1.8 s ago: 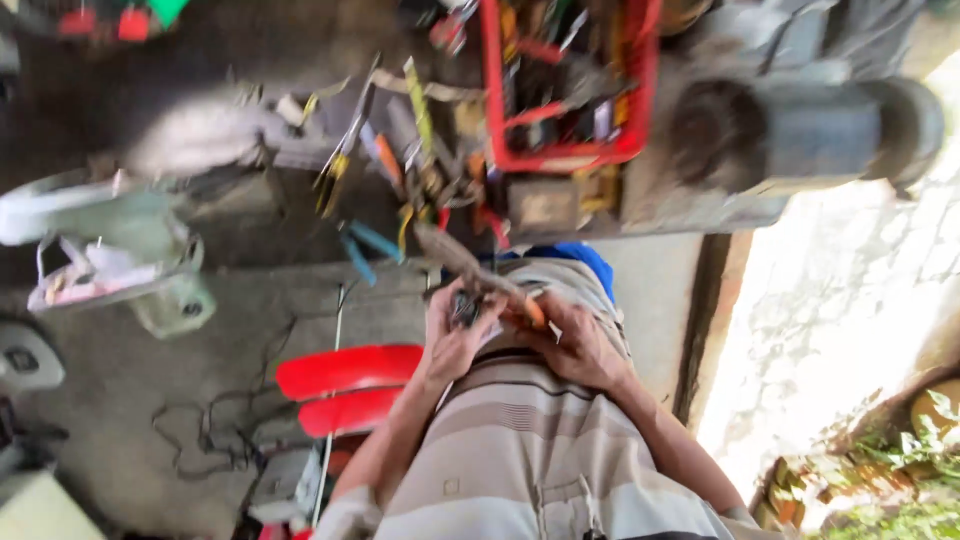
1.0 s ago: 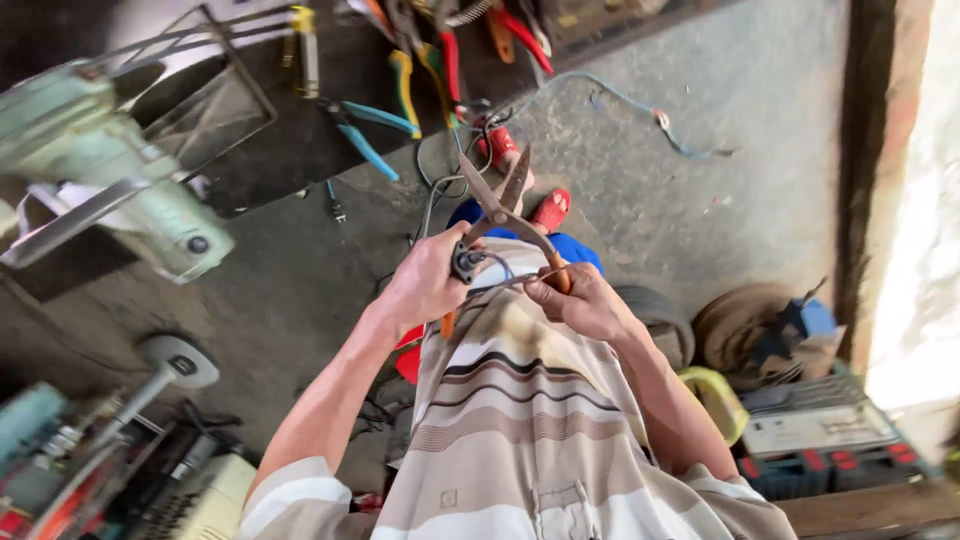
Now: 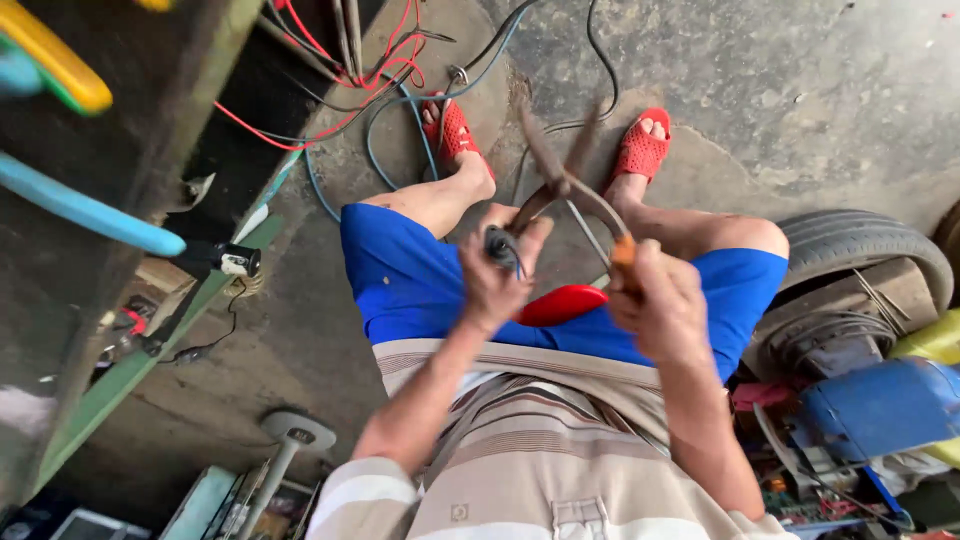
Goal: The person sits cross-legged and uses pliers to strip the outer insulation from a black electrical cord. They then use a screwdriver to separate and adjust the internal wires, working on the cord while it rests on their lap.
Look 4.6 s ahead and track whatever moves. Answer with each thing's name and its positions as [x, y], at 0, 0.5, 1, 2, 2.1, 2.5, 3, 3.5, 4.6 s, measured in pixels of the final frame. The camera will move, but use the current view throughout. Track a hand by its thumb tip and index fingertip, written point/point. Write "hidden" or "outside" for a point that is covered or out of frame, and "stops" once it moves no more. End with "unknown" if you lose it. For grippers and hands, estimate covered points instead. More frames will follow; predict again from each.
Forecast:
orange-handled shears: [564, 186] [529, 333] [556, 342] [480, 434] [507, 431] [663, 164] outside outside hidden
black electrical cord with rubber grommet: [499, 246] [490, 337] [515, 329] [432, 349] [418, 340] [478, 279] [497, 206] [504, 191] [413, 321]
left hand: [542, 221]/[530, 231] [527, 317]/[531, 328] [550, 319]/[544, 325] [475, 337]/[474, 334] [452, 325]/[458, 322] [510, 276]/[505, 277] [514, 211]/[511, 191] [523, 197]/[528, 172] [452, 329]/[443, 271]
right hand: [648, 239]/[614, 283] [581, 312]/[561, 347] [596, 330]/[572, 359] [528, 402]/[530, 392] [535, 391]/[545, 394] [648, 196]/[649, 198] outside [659, 20]/[646, 15] unknown

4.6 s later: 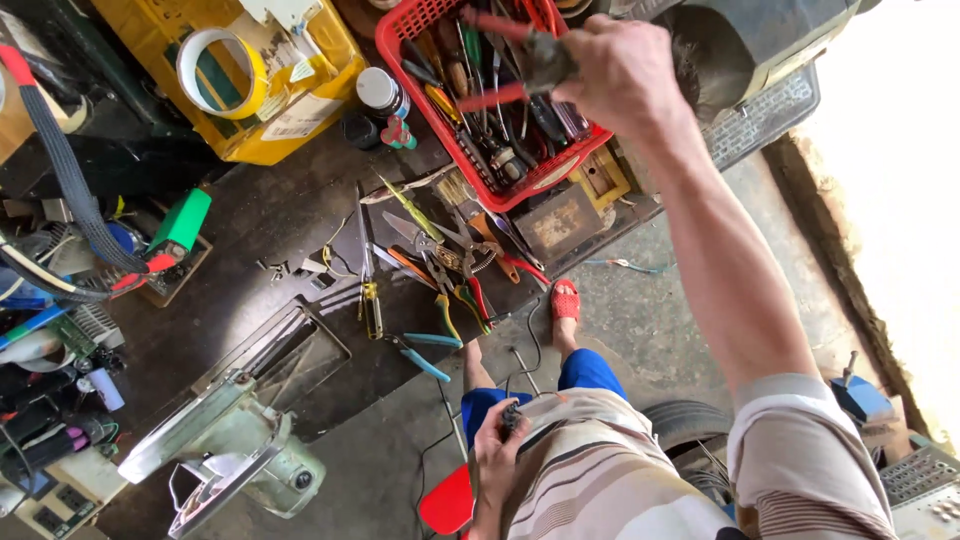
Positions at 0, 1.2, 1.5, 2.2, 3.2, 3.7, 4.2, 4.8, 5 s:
black electrical cord with rubber grommet: [509, 418] [483, 431] [461, 442] [544, 399] [530, 473] [509, 481] stops
dark metal snips: hidden [478, 135] [507, 168] [570, 386] [600, 470] [544, 470] [528, 473] stops
red-handled pliers: [533, 63] [480, 100] hidden hidden hidden hidden hidden hidden hidden
left hand: [525, 421]/[518, 403] [509, 434]/[503, 416] [485, 437]/[491, 440] [563, 396]/[561, 396] [534, 481]/[537, 456] [520, 480]/[518, 465] [520, 491]/[511, 462] stops
right hand: [556, 88]/[569, 64] [516, 182]/[516, 187] [514, 261]/[517, 235] [559, 410]/[562, 406] [582, 481]/[580, 472] [558, 462]/[558, 465] [543, 466]/[535, 460] [547, 462]/[537, 464] [540, 465]/[529, 454]

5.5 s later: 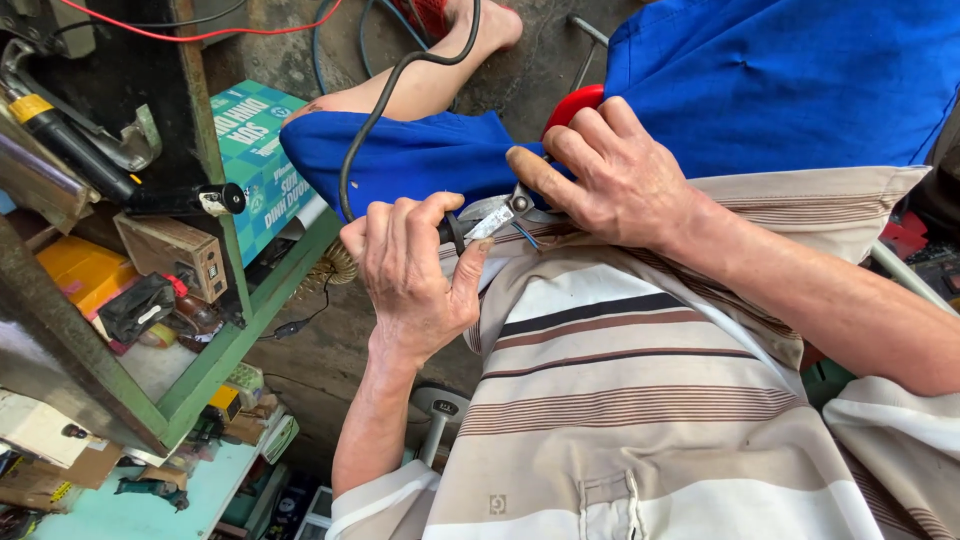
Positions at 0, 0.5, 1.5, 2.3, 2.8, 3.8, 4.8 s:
black electrical cord with rubber grommet: [453, 231] [454, 210] [456, 202] [478, 213] [517, 216] [538, 205] [454, 186]
dark metal snips: [519, 202] [519, 187] [517, 179] [578, 135] [541, 82] [533, 63] [561, 28]
left hand: [484, 240]/[455, 202] [487, 217]/[461, 183] [485, 205]/[470, 174] [507, 229]/[490, 160] [530, 188]/[526, 184] [557, 172]/[559, 126] [465, 211]/[446, 162]
right hand: [538, 166]/[513, 147] [538, 135]/[548, 138] [537, 139]/[571, 149] [571, 158]/[566, 176] [544, 131]/[550, 142] [529, 122]/[530, 145] [557, 49]/[597, 63]

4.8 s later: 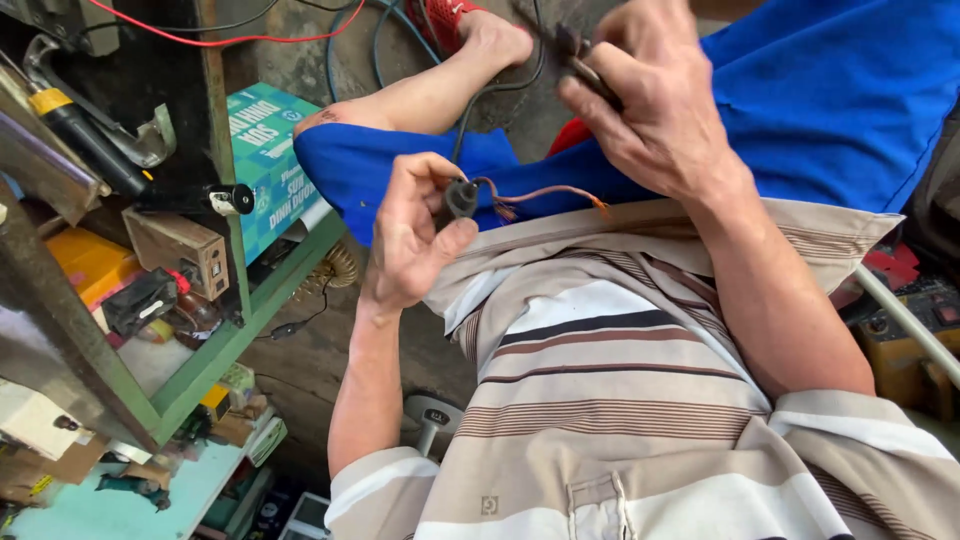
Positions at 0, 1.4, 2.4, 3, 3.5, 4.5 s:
dark metal snips: [570, 54] [506, 190] [509, 194] [512, 195] [516, 192] [517, 188]
left hand: [470, 223]/[454, 175] [472, 234]/[458, 186] [480, 225]/[466, 185] stops
right hand: [566, 74]/[603, 88] [546, 144]/[495, 134] [534, 150]/[500, 141] [551, 144]/[527, 148] [568, 146]/[540, 142] [523, 140]/[572, 148]

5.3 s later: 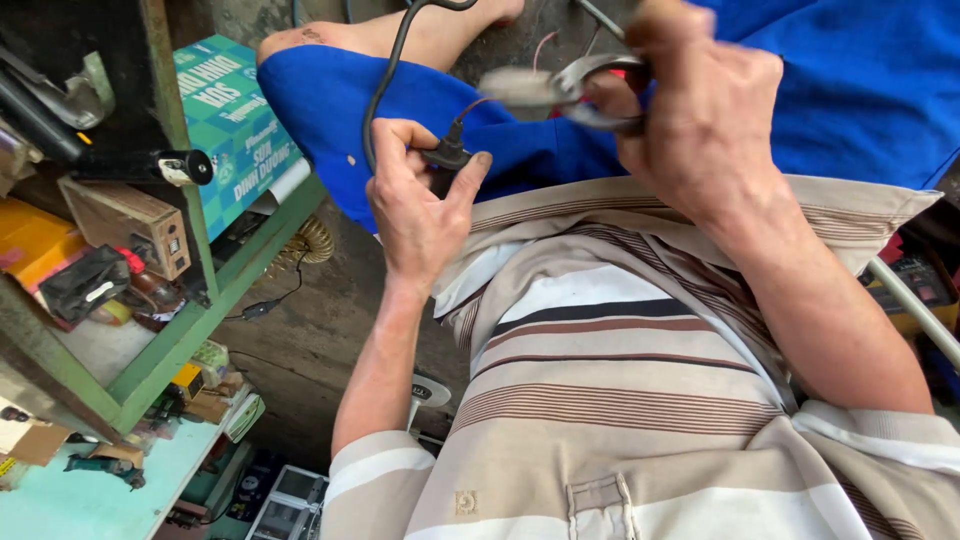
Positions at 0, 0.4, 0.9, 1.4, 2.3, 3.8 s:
black electrical cord with rubber grommet: [449, 154] [470, 135] [475, 147] [459, 158] [519, 183] [502, 181]
dark metal snips: [564, 87] [592, 146] [604, 164] [659, 210] [602, 103] [554, 115]
left hand: [488, 153]/[430, 152] [493, 151]/[472, 101] [516, 152]/[481, 129] [483, 167]/[456, 113] [563, 175]/[573, 158] [547, 179]/[524, 191]
right hand: [602, 62]/[643, 30] [579, 187]/[593, 194] [610, 199]/[608, 197] [624, 250]/[623, 259] [580, 152]/[573, 163] [551, 138]/[547, 138]

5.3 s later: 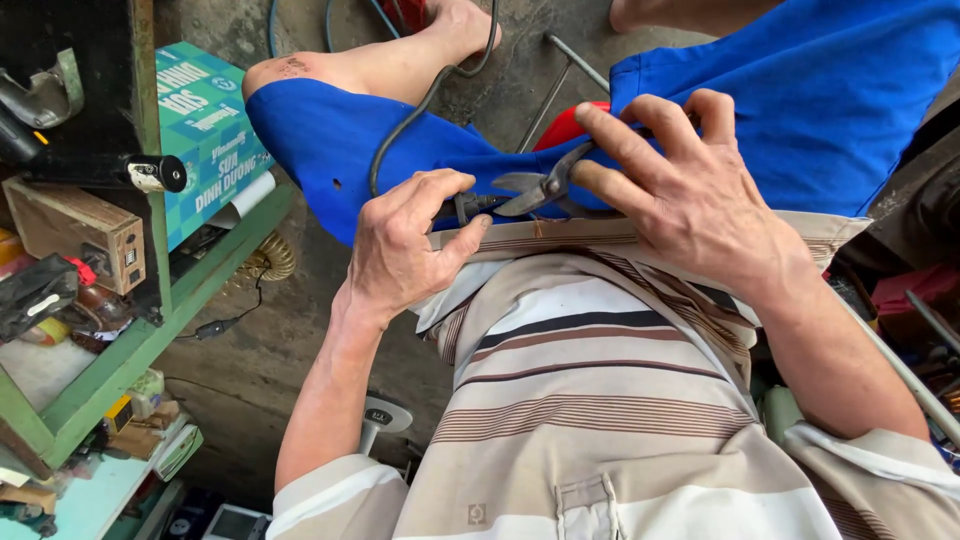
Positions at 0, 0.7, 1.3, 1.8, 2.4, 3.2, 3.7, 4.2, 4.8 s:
dark metal snips: [552, 186] [540, 183] [538, 185] [528, 187] [526, 185] [541, 187] [538, 192] [537, 190] [531, 188]
right hand: [627, 177]/[577, 163] [621, 187]/[557, 131] [611, 184]/[551, 135] [588, 188]/[538, 139] [567, 149]/[573, 142] [585, 162]/[559, 122] [582, 180]/[554, 125] [567, 168]/[546, 129] [579, 146]/[577, 147]

